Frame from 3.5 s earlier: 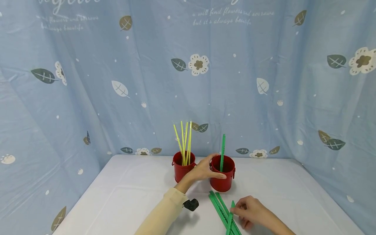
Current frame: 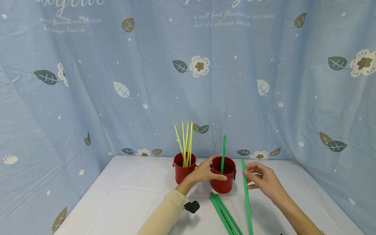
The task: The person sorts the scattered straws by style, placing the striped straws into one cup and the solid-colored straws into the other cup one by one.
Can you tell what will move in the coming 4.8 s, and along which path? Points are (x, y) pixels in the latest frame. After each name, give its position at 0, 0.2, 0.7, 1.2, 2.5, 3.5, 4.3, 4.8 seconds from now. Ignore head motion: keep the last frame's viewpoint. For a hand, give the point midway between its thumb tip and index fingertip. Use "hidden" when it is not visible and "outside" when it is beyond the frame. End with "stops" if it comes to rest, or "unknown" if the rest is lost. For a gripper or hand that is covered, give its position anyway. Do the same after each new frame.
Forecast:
green wrapped straw: (247, 198) (246, 192) (245, 167) (245, 150) (233, 157) (228, 163) (225, 161) (225, 161)
right hand: (244, 172) (246, 166) (249, 145) (255, 133) (238, 142) (232, 152) (235, 162) (232, 180)

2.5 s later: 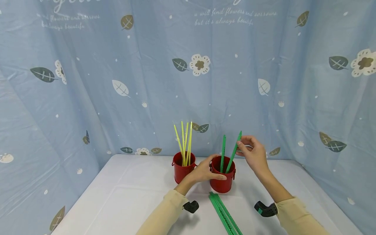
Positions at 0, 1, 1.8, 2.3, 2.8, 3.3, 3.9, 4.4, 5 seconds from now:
green wrapped straw: (233, 157) (227, 163) (225, 160) stops
right hand: (238, 142) (232, 151) (235, 162) (232, 180) (227, 197) (224, 210) (225, 215) stops

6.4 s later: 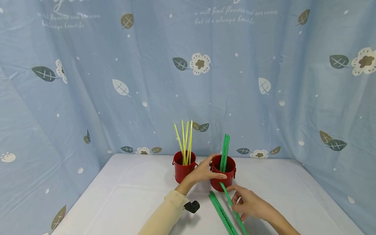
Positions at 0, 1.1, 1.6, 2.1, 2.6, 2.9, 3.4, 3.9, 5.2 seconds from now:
green wrapped straw: (234, 210) (238, 207) (240, 203) (242, 194) (242, 170) (241, 155) (240, 143) (233, 150) (225, 157)
right hand: (228, 202) (231, 193) (234, 185) (238, 172) (242, 152) (246, 137) (247, 130) (237, 137) (230, 151)

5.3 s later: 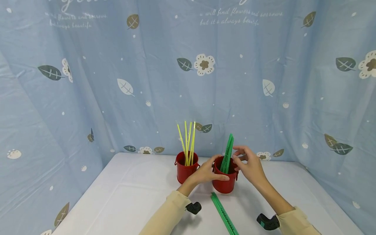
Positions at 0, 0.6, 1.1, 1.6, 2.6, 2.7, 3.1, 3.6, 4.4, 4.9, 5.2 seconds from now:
green wrapped straw: (227, 215) (227, 215) (227, 215) (227, 215) (227, 215) (227, 215) (226, 215) (228, 214) (231, 214) (233, 213) (237, 209)
right hand: (233, 154) (234, 166) (230, 188) (224, 201) (221, 213) (221, 212) (220, 212) (221, 209) (225, 209) (227, 207) (230, 201)

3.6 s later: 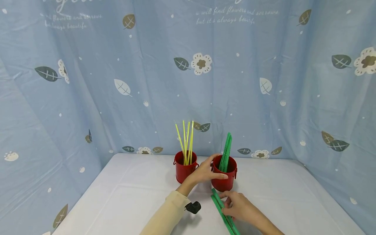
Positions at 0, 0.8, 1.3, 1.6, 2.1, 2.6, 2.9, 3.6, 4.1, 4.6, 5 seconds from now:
green wrapped straw: (227, 213) (229, 213) (232, 211) (236, 207) (240, 199) (241, 190) (242, 172) (242, 148) (242, 142) (238, 144) (231, 151)
right hand: (220, 208) (224, 208) (226, 206) (229, 200) (233, 187) (237, 171) (242, 161) (245, 138) (244, 134) (239, 136) (233, 143)

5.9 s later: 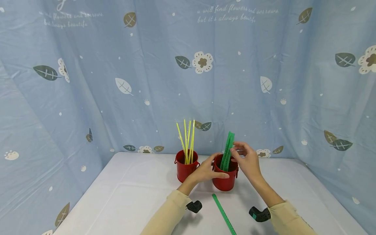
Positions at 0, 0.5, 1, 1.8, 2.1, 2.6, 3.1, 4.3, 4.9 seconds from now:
right hand: (232, 147) (233, 150) (232, 158) (226, 182) (224, 189) (220, 198) (218, 206) (217, 216) (218, 216)

